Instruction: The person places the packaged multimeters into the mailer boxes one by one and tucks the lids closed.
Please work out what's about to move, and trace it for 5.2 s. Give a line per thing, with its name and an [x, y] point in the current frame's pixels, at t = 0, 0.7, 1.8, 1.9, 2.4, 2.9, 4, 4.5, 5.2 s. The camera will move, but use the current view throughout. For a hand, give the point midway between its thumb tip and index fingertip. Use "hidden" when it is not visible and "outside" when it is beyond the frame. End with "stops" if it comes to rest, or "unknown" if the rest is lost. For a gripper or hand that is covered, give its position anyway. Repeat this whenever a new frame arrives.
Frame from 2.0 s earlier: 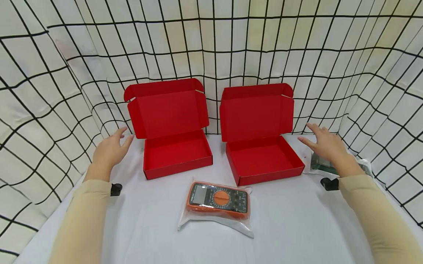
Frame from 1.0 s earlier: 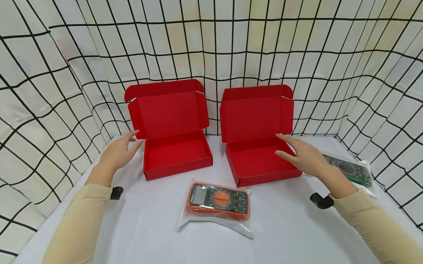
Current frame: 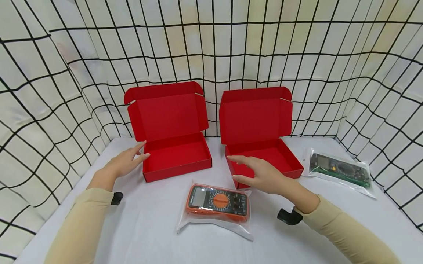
orange multimeter in plastic bag: [217, 205] [217, 205] [217, 205] [217, 205] [216, 205] [212, 202] [187, 176] [186, 164] [184, 156]
left hand: [141, 149] [142, 157] [142, 160] stops
right hand: [224, 168] [198, 199] [196, 207] [196, 206] [195, 207] [192, 203] [171, 179] [170, 167] [167, 158]

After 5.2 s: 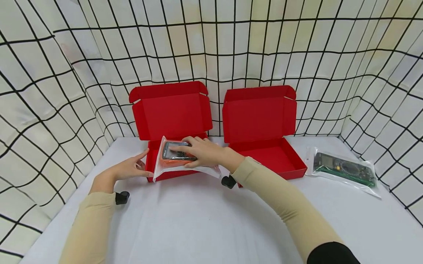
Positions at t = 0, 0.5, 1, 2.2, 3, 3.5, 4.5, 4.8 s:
orange multimeter in plastic bag: [187, 155] [185, 151] [184, 149] [181, 144] [182, 154] [180, 156] stops
right hand: [171, 158] [168, 154] [168, 152] [166, 149] [167, 158] [164, 160] [165, 161] [168, 159]

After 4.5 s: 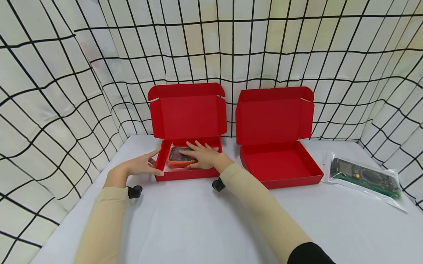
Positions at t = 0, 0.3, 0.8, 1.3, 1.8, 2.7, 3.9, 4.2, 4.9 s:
left hand: [155, 159] [156, 155] [153, 149] [144, 133] [141, 127] [148, 128] [150, 132] [149, 132] [146, 134]
right hand: [176, 160] [179, 159] [192, 142] [206, 127] [212, 124] [209, 126] [208, 132] [208, 133] [210, 137]

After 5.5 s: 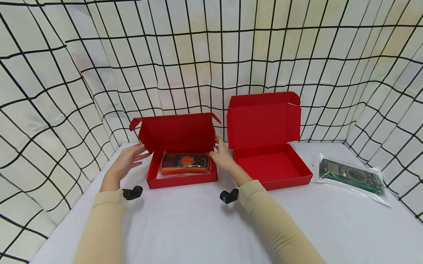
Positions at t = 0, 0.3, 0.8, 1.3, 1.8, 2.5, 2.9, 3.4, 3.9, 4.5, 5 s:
left hand: [139, 143] [138, 143] [139, 144] [135, 140] [123, 125] [134, 120] [136, 125] [136, 129] [137, 134] [138, 138] [139, 144]
right hand: [204, 143] [204, 143] [203, 143] [204, 142] [206, 132] [205, 115] [202, 120] [203, 125] [202, 132] [201, 138] [202, 142]

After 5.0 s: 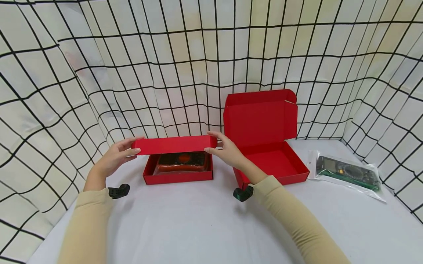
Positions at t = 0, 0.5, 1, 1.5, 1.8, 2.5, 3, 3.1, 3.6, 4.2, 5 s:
left hand: [136, 143] [136, 148] [138, 151] [141, 157] [142, 158] [144, 162] [148, 160] [150, 160] [156, 164] [159, 167] [165, 161]
right hand: [199, 140] [199, 145] [198, 151] [198, 158] [198, 161] [197, 167] [195, 168] [193, 169] [191, 171] [192, 176] [195, 175]

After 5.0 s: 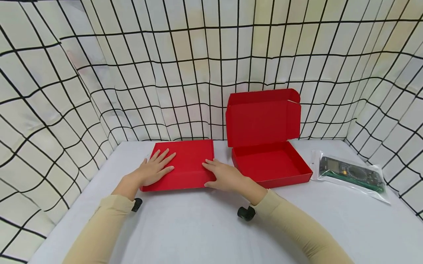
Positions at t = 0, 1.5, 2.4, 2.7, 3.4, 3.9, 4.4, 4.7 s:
right hand: [196, 174] [206, 180] [206, 182] [207, 183] [200, 170] [192, 176] stops

